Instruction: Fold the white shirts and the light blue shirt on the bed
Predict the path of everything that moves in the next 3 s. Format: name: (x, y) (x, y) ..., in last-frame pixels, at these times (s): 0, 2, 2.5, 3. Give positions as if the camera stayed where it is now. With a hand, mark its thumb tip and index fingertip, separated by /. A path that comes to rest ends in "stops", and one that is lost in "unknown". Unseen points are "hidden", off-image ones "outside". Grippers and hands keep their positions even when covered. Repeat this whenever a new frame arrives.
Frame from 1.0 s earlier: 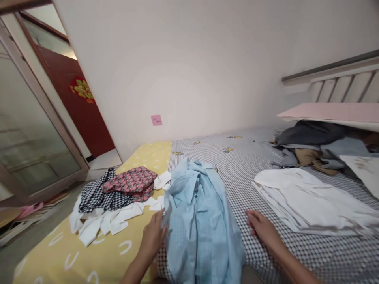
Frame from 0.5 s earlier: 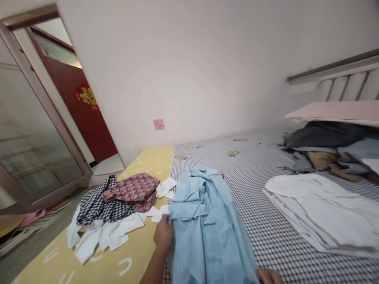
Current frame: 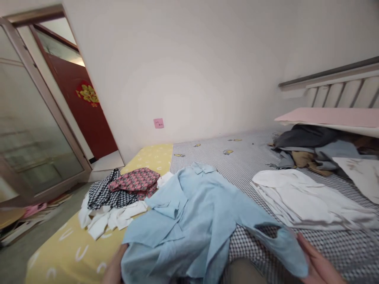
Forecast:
light blue shirt: (201, 222) hidden (217, 243) (211, 235)

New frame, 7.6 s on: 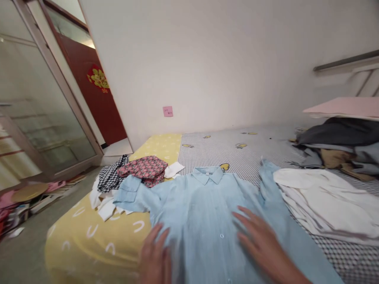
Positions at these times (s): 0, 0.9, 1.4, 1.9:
left hand: (175, 237)/(182, 221) (175, 192)/(172, 184) (175, 192)/(172, 184) (178, 218)/(179, 206)
right hand: (241, 233)/(234, 217) (238, 181)/(242, 175) (219, 217)/(216, 204) (218, 211)/(219, 199)

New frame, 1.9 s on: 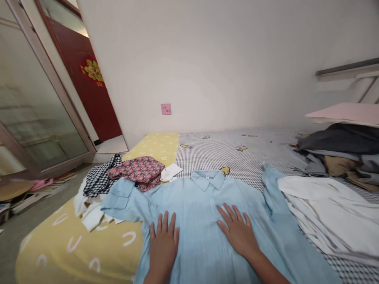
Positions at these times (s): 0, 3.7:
light blue shirt: (216, 235) (235, 257)
left hand: (174, 229)/(175, 214) outside
right hand: (219, 222)/(219, 208) outside/(168, 282)

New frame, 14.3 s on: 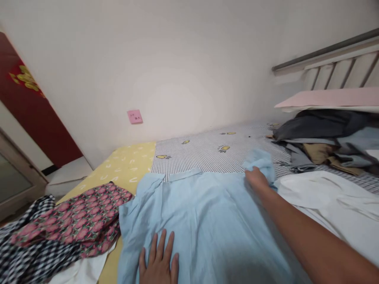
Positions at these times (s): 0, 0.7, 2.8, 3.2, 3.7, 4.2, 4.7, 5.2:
light blue shirt: (204, 233) outside outside outside (210, 243) (237, 240) (242, 243) (211, 255)
left hand: (173, 256)/(172, 235) outside/(172, 260) outside outside/(178, 281) (125, 232)/(125, 239) outside/(202, 281) (164, 225)/(166, 228) (13, 213)/(13, 208)
right hand: (242, 167)/(243, 162) (220, 254)/(214, 232) outside outside/(200, 257) (210, 281)/(201, 257) outside/(207, 270) (209, 283)/(205, 262) (209, 280)/(201, 252)

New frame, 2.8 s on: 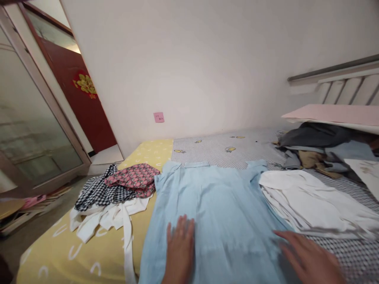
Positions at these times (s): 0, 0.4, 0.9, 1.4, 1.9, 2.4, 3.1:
light blue shirt: (210, 225) (210, 225) (209, 202) (225, 198) (229, 204) (208, 200) (208, 211)
left hand: (187, 239)/(193, 223) (188, 227)/(189, 213) (157, 190)/(157, 193) (202, 216)/(202, 213) (181, 189)/(182, 191) (118, 163)/(116, 161) (189, 207)/(184, 198)
right hand: (281, 248)/(272, 235) (205, 218)/(202, 207) (206, 220)/(202, 208) (206, 223)/(205, 217) (205, 219)/(204, 211) (205, 218)/(203, 206) (207, 219)/(205, 207)

